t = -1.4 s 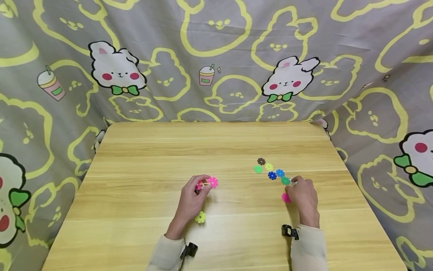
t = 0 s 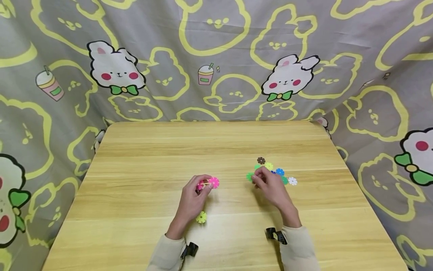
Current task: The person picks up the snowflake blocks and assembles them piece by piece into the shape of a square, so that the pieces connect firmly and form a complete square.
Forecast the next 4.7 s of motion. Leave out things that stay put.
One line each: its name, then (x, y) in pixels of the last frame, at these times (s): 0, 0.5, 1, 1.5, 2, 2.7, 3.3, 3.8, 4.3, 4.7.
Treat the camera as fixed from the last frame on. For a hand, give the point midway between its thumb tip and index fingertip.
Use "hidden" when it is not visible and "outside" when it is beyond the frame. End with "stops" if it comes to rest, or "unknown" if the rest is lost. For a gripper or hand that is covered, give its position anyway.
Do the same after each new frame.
light green snowflake block: (250, 178) (226, 182) (226, 182) (225, 183) (224, 182) (218, 180) stops
teal green snowflake block: (285, 180) (285, 180) (285, 180) (285, 180) (285, 180) (284, 179) (284, 178) (283, 179) (281, 181) (270, 181)
right hand: (253, 179) (228, 186) (225, 186) (224, 187) (225, 184) (278, 169) (284, 176) (282, 179) (280, 184) (271, 180)

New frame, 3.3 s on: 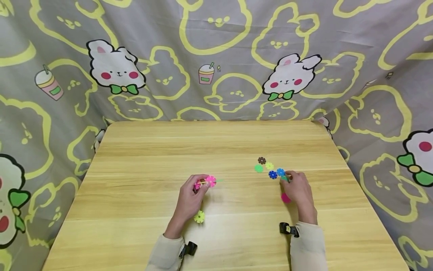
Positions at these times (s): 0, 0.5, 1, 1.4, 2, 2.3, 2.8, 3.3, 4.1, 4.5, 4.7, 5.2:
multicolored snowflake block assembly: (202, 196) (203, 197) (203, 197) (203, 197) (202, 197) (203, 197) (203, 197) (204, 196) (218, 193) (218, 202) (217, 203) (210, 200)
pink snowflake block: (211, 181) (212, 182) (212, 182) (212, 182) (212, 182) (213, 182) (212, 182) (213, 181) (219, 182) (215, 195) (214, 196) (206, 191)
teal green snowflake block: (285, 178) (284, 179) (282, 181) (271, 181) (240, 176) (232, 179) (229, 179) (227, 179) (229, 170) (218, 179) (217, 179) (206, 174)
right hand: (285, 177) (283, 179) (281, 184) (272, 180) (240, 177) (232, 179) (230, 179) (228, 180) (231, 170) (220, 178) (219, 179) (241, 178)

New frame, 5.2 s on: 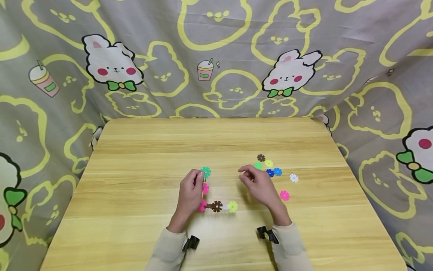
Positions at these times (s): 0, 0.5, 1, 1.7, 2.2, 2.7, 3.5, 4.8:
pink snowflake block: (285, 195) (284, 194) (284, 194) (272, 185) (238, 172) (217, 174) (216, 177) (213, 175)
right hand: (240, 176) (276, 184) (285, 195) (270, 188) (238, 175) (217, 178) (215, 179) (237, 173)

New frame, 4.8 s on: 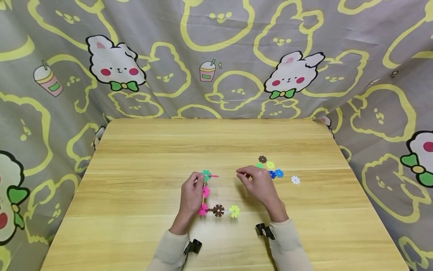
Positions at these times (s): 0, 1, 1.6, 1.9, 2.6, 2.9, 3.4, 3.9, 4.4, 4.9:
pink snowflake block: (214, 176) (212, 176) (213, 176) (213, 176) (213, 176) (213, 176) (214, 176) (213, 176) (211, 177) (205, 176)
white snowflake block: (296, 180) (295, 178) (295, 180) (282, 174) (228, 175) (223, 176) (222, 175) (220, 175) (218, 175) (213, 175)
left hand: (205, 179) (203, 179) (203, 180) (204, 180) (202, 180) (203, 179) (205, 180) (205, 180) (214, 174) (210, 175)
right hand: (238, 174) (298, 178) (298, 182) (282, 174) (228, 175) (222, 176) (220, 176) (219, 174) (220, 173) (234, 170)

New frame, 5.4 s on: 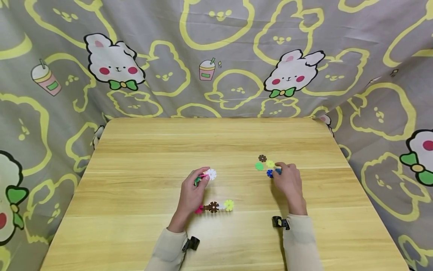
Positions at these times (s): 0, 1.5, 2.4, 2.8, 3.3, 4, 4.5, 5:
light blue snowflake block: (278, 171) (267, 170) (225, 176) (223, 178) (222, 178) stops
right hand: (276, 168) (269, 171) (226, 179) (223, 182) (222, 181) (232, 175) (264, 167) (268, 173)

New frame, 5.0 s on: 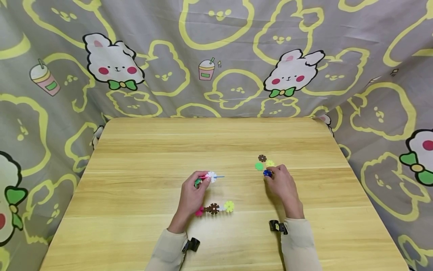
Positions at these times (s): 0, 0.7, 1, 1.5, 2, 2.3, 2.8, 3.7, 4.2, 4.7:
multicolored snowflake block assembly: (209, 196) (209, 196) (209, 196) (209, 197) (210, 197) (209, 196) (210, 197) (215, 189) (219, 195) (218, 197)
teal green snowflake block: (198, 182) (198, 183) (198, 183) (198, 183) (199, 183) (198, 183) (199, 183) (200, 179) (210, 201) (205, 204)
pink snowflake block: (203, 177) (204, 178) (204, 178) (204, 178) (204, 178) (204, 178) (204, 177) (208, 177) (212, 195) hidden
white snowflake block: (211, 177) (212, 178) (212, 178) (212, 178) (212, 177) (212, 177) (212, 177) (214, 173) (215, 186) (207, 187)
light blue snowflake block: (219, 177) (219, 177) (219, 178) (219, 178) (220, 177) (219, 178) (220, 177) (221, 171) (217, 179) (207, 179)
dark blue snowflake block: (267, 173) (267, 177) (268, 176) (254, 174) (234, 175) (229, 175) (229, 175) (228, 167) (217, 172) (207, 170)
right hand: (268, 173) (268, 178) (266, 178) (252, 174) (233, 174) (228, 175) (227, 175) (229, 166) (218, 168) (232, 164)

